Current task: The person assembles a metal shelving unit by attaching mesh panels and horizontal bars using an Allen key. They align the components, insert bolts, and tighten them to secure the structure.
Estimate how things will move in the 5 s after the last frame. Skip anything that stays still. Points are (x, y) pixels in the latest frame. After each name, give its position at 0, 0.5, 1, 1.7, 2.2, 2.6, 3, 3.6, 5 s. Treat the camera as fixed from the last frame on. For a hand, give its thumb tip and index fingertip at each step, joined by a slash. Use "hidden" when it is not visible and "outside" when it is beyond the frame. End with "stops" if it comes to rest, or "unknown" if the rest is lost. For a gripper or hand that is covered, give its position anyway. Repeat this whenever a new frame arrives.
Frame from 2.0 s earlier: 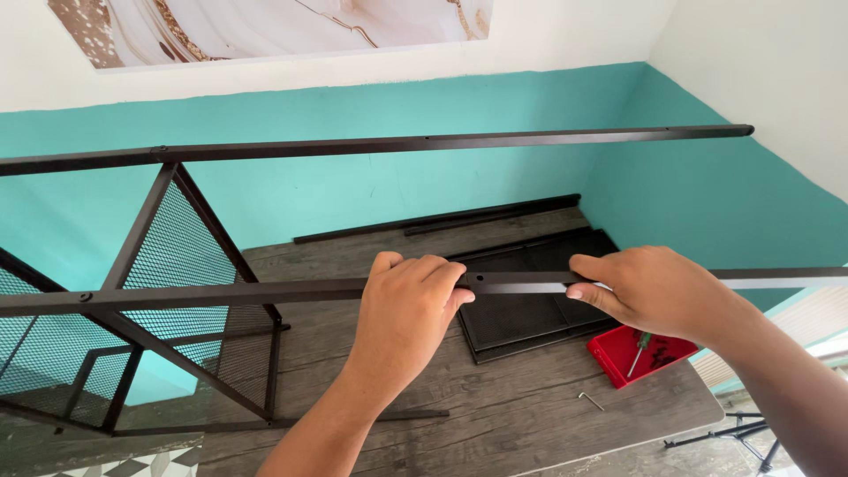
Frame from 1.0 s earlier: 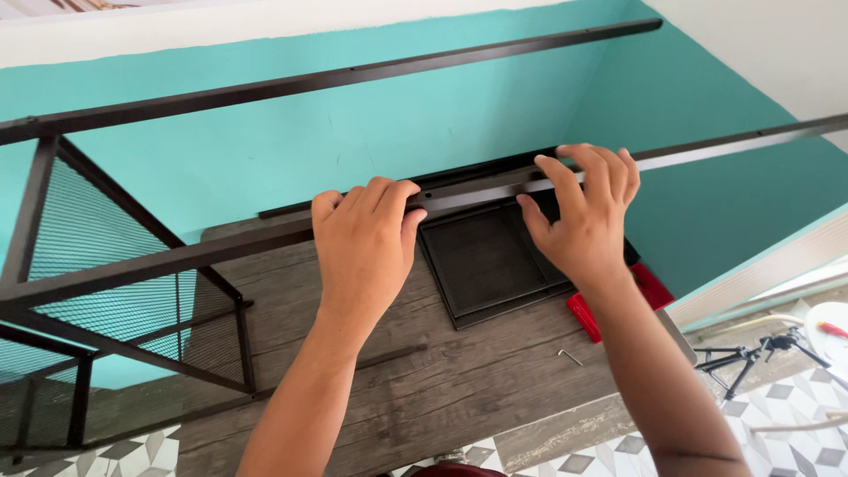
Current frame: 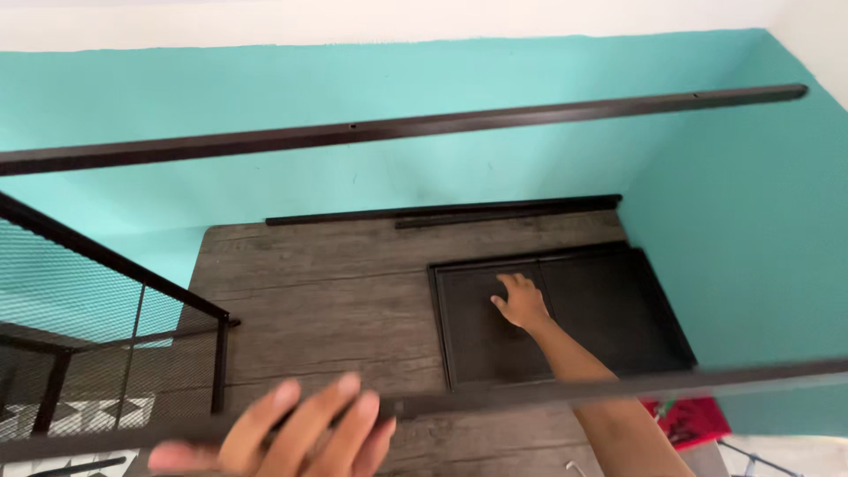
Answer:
dark metal extension bar: (507, 215) (507, 215) (503, 220) (553, 342) outside outside outside outside (559, 452)
metal shelving frame with mesh shelves: (93, 344) (93, 344) (93, 344) (93, 344) (93, 344) (93, 344) (145, 364) (70, 377) (139, 367)
silver Allen key: (574, 468) (574, 468) (574, 468) (574, 468) (574, 468) (574, 468) (574, 468) (574, 468) (579, 452)
right hand: (494, 300)/(501, 276) (460, 258)/(462, 230) (469, 243)/(455, 236) (442, 337)/(427, 320) (518, 428)/(521, 404) outside/(487, 474) outside outside/(504, 463) (579, 446)/(585, 429)

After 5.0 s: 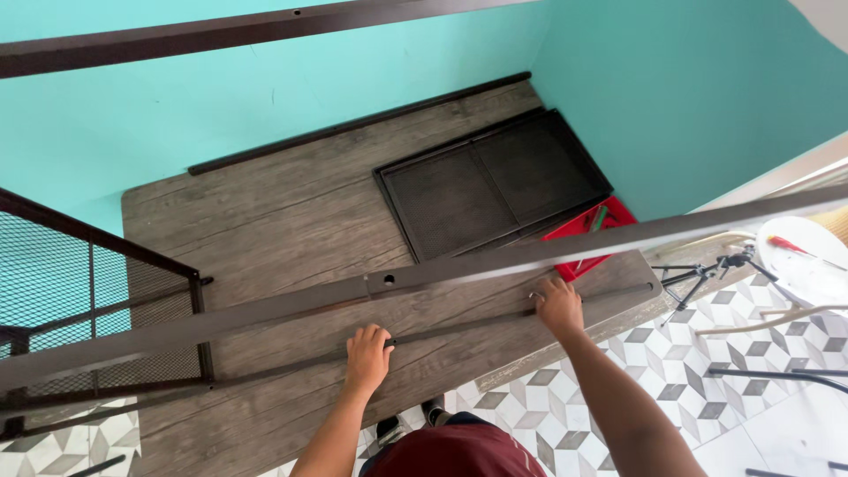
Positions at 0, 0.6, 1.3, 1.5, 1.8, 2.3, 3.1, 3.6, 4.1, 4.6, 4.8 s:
black mesh shelf panel: (490, 186) (490, 186) (503, 189) (510, 186) (514, 182) (392, 191) (329, 186) (330, 249) (369, 279) (385, 262) (371, 264)
metal shelving frame with mesh shelves: (93, 311) (82, 323) (28, 314) (25, 319) (8, 307) outside (39, 285) (40, 279) outside stops
left hand: (392, 348)/(389, 337) (393, 351)/(387, 341) (397, 357)/(389, 347) (399, 357)/(390, 347) (396, 354)/(388, 344) (364, 363)/(361, 345) (329, 379)/(324, 350) (318, 358)/(318, 345) (289, 353)/(289, 332) (314, 352)/(292, 336) (307, 347)/(275, 330)
right hand: (537, 299)/(539, 286) (512, 264)/(517, 260) (477, 262)/(469, 251) (476, 252)/(472, 244) (481, 237)/(476, 231) (438, 259)/(439, 252) (330, 251)/(337, 259) (311, 325)/(306, 315) (358, 362)/(355, 355) (474, 356)/(467, 349) (538, 332)/(532, 319)

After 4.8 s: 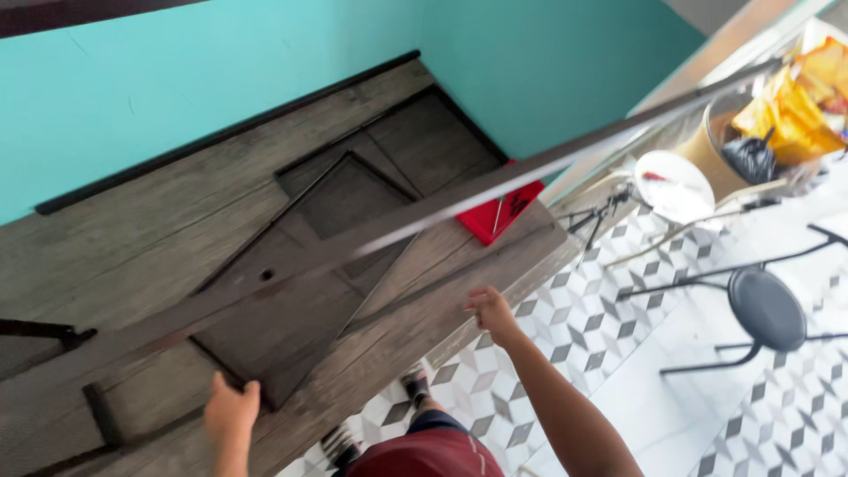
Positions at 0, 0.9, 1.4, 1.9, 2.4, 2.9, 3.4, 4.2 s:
black mesh shelf panel: (305, 278) (322, 280) stops
silver Allen key: hidden hidden hidden hidden (319, 369) (282, 412) (287, 426) (286, 422)
small black bolt: hidden hidden hidden (355, 332) (295, 379) (277, 418) (292, 421) (284, 420)
left hand: (257, 380)/(216, 372) (356, 365)/(351, 366) (400, 319)/(398, 310) (354, 342)/(351, 328) (299, 389)/(295, 379) (282, 424)/(277, 412) (296, 427)/(291, 422) (286, 427)/(279, 416)
right hand: (479, 301)/(472, 292) (494, 191)/(504, 189) (473, 232)/(470, 231) (362, 337)/(360, 331) (332, 370)/(326, 356) (288, 414)/(281, 407) (296, 421)/(289, 420) (292, 416)/(289, 413)

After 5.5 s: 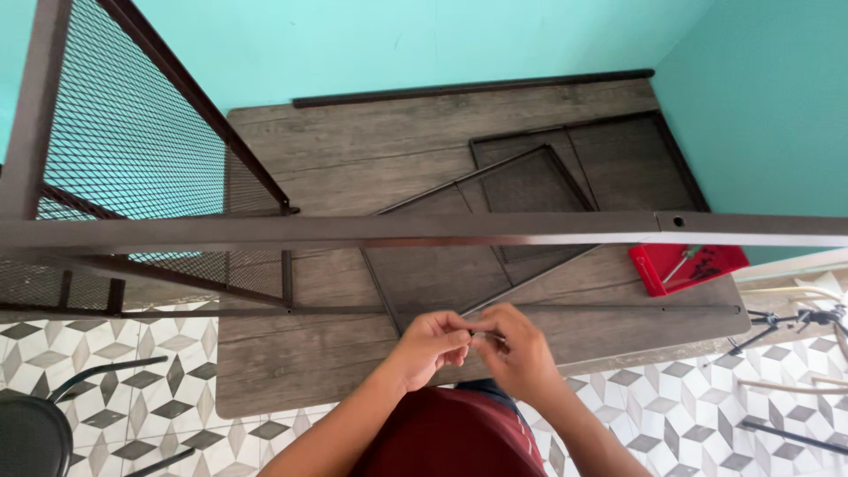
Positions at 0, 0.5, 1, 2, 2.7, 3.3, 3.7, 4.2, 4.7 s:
black mesh shelf panel: (480, 238) (480, 238) (469, 233) (529, 147) (537, 126) (451, 150) (450, 159) (466, 160) (467, 164)
silver Allen key: (489, 335) (496, 324) (502, 315) hidden hidden hidden hidden outside outside
small black bolt: (470, 333) (481, 326) (491, 319) hidden hidden hidden hidden outside outside
left hand: (466, 333)/(467, 331) (443, 321)/(453, 323) (386, 272)/(359, 262) (513, 92)/(469, 48) outside outside outside/(458, 8) outside/(487, 10) outside/(482, 12)
right hand: (476, 344)/(472, 328) (468, 330)/(451, 310) (505, 315)/(491, 305) (581, 184)/(568, 173) (587, 175)/(612, 171) (463, 192)/(490, 191) (573, 279)/(573, 274) outside outside

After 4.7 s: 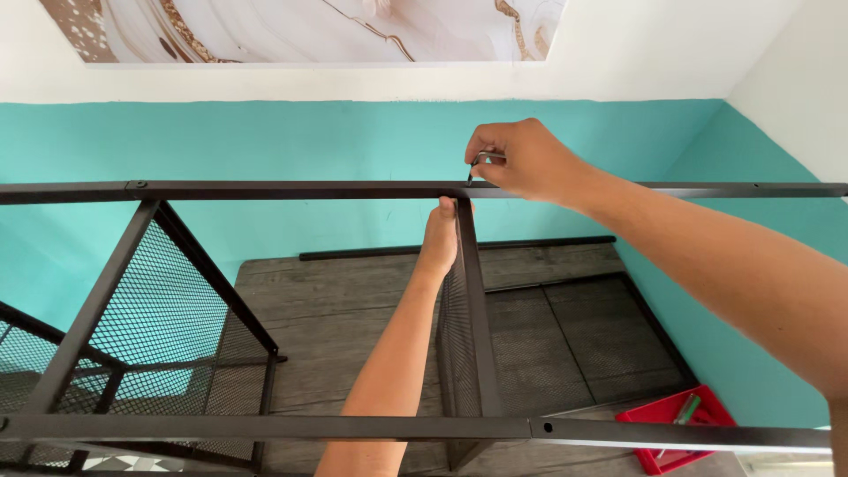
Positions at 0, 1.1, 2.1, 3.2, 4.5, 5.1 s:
black mesh shelf panel: (468, 331) (467, 327) (438, 323) (442, 322) (463, 328) (470, 326)
left hand: (441, 199)/(470, 221) (440, 196)/(472, 219) (408, 200)/(437, 223) (415, 197)/(443, 225) (435, 196)/(469, 219) (438, 164)/(467, 189)
right hand: (478, 173)/(476, 165) (475, 176)/(469, 173) (478, 176)/(472, 177) (478, 182)/(471, 181) (483, 190)/(454, 168) (478, 190)/(456, 170)

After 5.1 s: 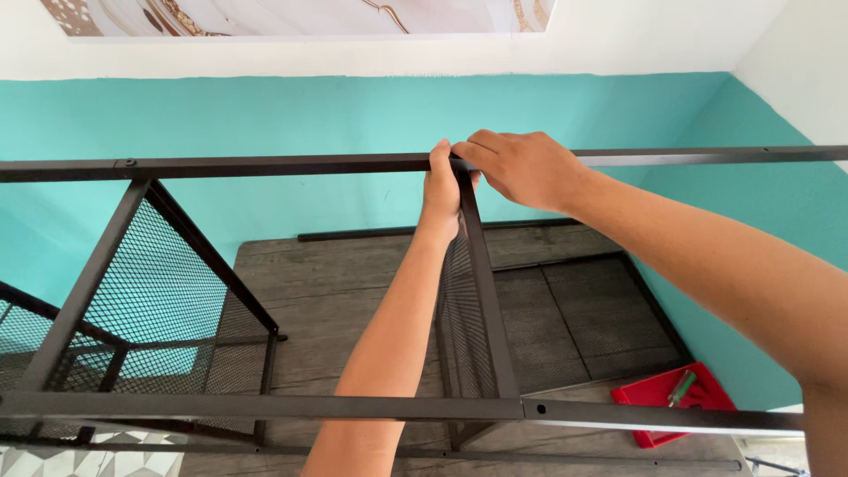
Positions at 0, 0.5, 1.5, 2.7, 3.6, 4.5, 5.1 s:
left hand: (440, 140)/(469, 167) (434, 160)/(461, 195) (432, 143)/(461, 186) (438, 149)/(472, 174) (445, 150)/(474, 184) stops
right hand: (482, 165)/(459, 145) (488, 165)/(459, 144) (482, 163)/(457, 142) (493, 168)/(477, 147) (487, 138)/(489, 139) (442, 136)/(449, 134) (500, 173)/(501, 178)

